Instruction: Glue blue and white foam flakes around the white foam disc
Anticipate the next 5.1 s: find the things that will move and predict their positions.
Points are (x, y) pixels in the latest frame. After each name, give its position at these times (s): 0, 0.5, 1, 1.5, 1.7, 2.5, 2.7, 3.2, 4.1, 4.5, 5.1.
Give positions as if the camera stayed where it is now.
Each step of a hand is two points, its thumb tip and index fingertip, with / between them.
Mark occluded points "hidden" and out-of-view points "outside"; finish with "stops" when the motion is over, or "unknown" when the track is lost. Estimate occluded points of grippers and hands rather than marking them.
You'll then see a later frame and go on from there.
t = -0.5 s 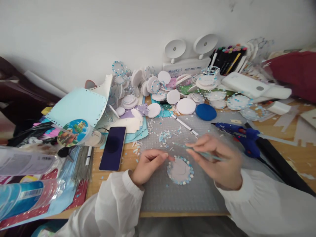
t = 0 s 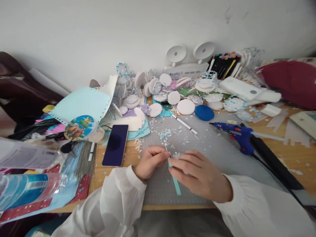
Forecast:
teal tweezers: (174, 178) (159, 169) (161, 170) (162, 170) stops
blue hot glue gun: (238, 133) (238, 133) (249, 126) (203, 136) (202, 137) (201, 138) (200, 138) (200, 137) (202, 138) (204, 139) (205, 135)
right hand: (178, 170)/(169, 176) (243, 148)/(252, 141) (230, 135)/(246, 137) (199, 143)/(207, 149) (198, 144)/(210, 151) (199, 144)/(210, 152) (198, 145)/(209, 152) (198, 144)/(209, 152) (198, 145)/(211, 154) (198, 144)/(205, 149) (198, 139)/(203, 135)

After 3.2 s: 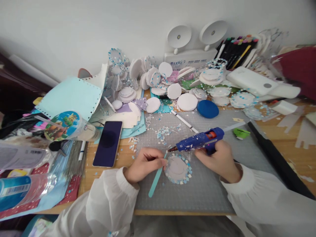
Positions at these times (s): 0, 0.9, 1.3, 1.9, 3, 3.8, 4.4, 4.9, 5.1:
teal tweezers: (157, 177) (156, 177) (157, 177) (158, 177) (160, 180) (200, 168) (192, 135) (188, 139) (189, 139)
blue hot glue gun: (201, 140) (203, 142) (205, 142) (207, 138) (246, 136) stops
tiny white foam flake: (167, 151) (167, 152) (167, 152) (168, 151) (167, 153) (174, 153) (179, 153) (176, 155) (177, 157)
left hand: (168, 161)/(164, 171) (168, 161)/(164, 172) (168, 161)/(164, 172) (168, 161)/(164, 171) (169, 162)/(166, 172) (160, 147)/(165, 160) (171, 166)/(166, 168) (175, 170)/(173, 165) (175, 171)/(172, 166)
right hand: (199, 147)/(211, 157) (198, 147)/(212, 159) (198, 147)/(206, 152) (198, 141)/(204, 137) (237, 176)/(231, 167) (184, 155)/(178, 160) (190, 138)/(187, 138) (185, 142)/(184, 143) (185, 143)/(184, 143)

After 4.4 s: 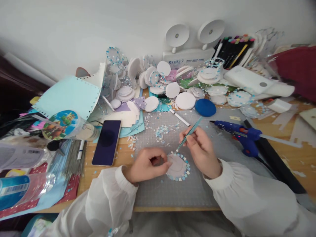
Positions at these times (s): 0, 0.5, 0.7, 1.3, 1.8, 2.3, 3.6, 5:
teal tweezers: (190, 133) (186, 137) (186, 137) (185, 137) (185, 137) (183, 136) (186, 136) (187, 139)
left hand: (170, 164)/(164, 166) (173, 168)/(171, 163) (173, 169)/(170, 164) (174, 169)/(170, 164) (173, 169)/(169, 164) (173, 170)/(170, 165) (173, 170)/(170, 166) (172, 166)/(170, 165)
right hand: (188, 136)/(185, 136) (183, 140)/(182, 141) (183, 141)/(182, 141) (181, 142)/(180, 143) (181, 142)/(180, 142) (180, 141)/(179, 141) (184, 139)/(182, 138) (183, 142)/(181, 141)

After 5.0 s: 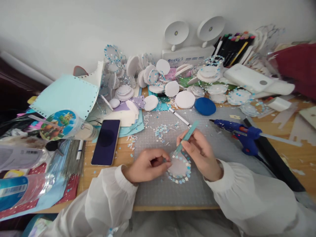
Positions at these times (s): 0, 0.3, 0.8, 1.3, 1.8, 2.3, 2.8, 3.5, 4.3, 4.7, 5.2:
teal tweezers: (186, 138) (183, 138) (179, 139) (179, 140) (179, 140) (179, 140) (180, 141) (180, 140) (182, 139) stops
white foam disc with blue and white flake rim: (178, 168) (178, 168) (172, 169) (172, 170) (172, 170) (172, 171) (171, 173) (171, 172) (171, 167) (170, 166) (169, 166)
left hand: (172, 165)/(170, 164) (170, 160)/(166, 166) (168, 156)/(159, 165) (168, 159)/(160, 167) (167, 160)/(160, 168) (168, 161)/(161, 169) (168, 162)/(161, 170) (168, 161)/(160, 169) (170, 158)/(166, 163) (170, 159)/(165, 161) (170, 160)/(164, 165)
right hand: (183, 141)/(181, 141) (182, 137)/(179, 140) (179, 139)/(177, 140) (177, 139)/(175, 142) (177, 138)/(177, 141) (176, 143)/(175, 142) (176, 144)/(175, 143) (177, 144)/(176, 143) (181, 142)/(179, 139) (180, 143)/(179, 140) (184, 141)/(183, 136)

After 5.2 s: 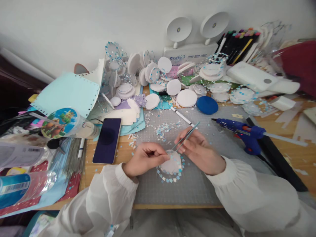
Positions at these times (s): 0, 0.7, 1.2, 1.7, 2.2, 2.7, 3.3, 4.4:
teal tweezers: (187, 136) (195, 130) (193, 132) (191, 132) (200, 126) (197, 128) (190, 132) (183, 142)
white foam disc with blue and white flake rim: (171, 165) (175, 164) (175, 164) (175, 165) (175, 163) (175, 163) (177, 172) (177, 172)
left hand: (172, 159)/(166, 164) (173, 160)/(174, 157) (174, 160)/(174, 154) (173, 157)/(172, 155) (172, 157)/(172, 155) (173, 158)/(171, 155) (158, 142)/(164, 142) (141, 132)/(150, 136)
right hand: (186, 140)/(186, 135) (192, 127)/(192, 129) (191, 128)/(191, 129) (190, 128)/(190, 131) (190, 127)/(192, 125) (188, 127)/(190, 127) (182, 131)/(182, 131) (176, 142)/(177, 143)

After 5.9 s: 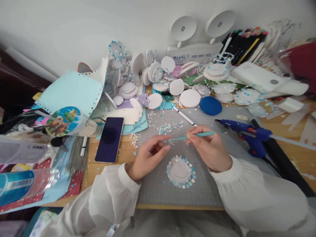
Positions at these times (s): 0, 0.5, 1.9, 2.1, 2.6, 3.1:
teal tweezers: (194, 136) (194, 134) (186, 156) (187, 157) (193, 148) (191, 143)
left hand: (170, 148)/(171, 139) (167, 143)/(166, 146) (151, 135)/(154, 139) (151, 134)/(153, 140) (153, 136)/(155, 141) (154, 137)/(157, 141)
right hand: (188, 136)/(191, 138) (191, 133)/(193, 134) (179, 159)/(179, 159) (179, 160)/(181, 162) (183, 151)/(187, 151) (182, 144)/(186, 146)

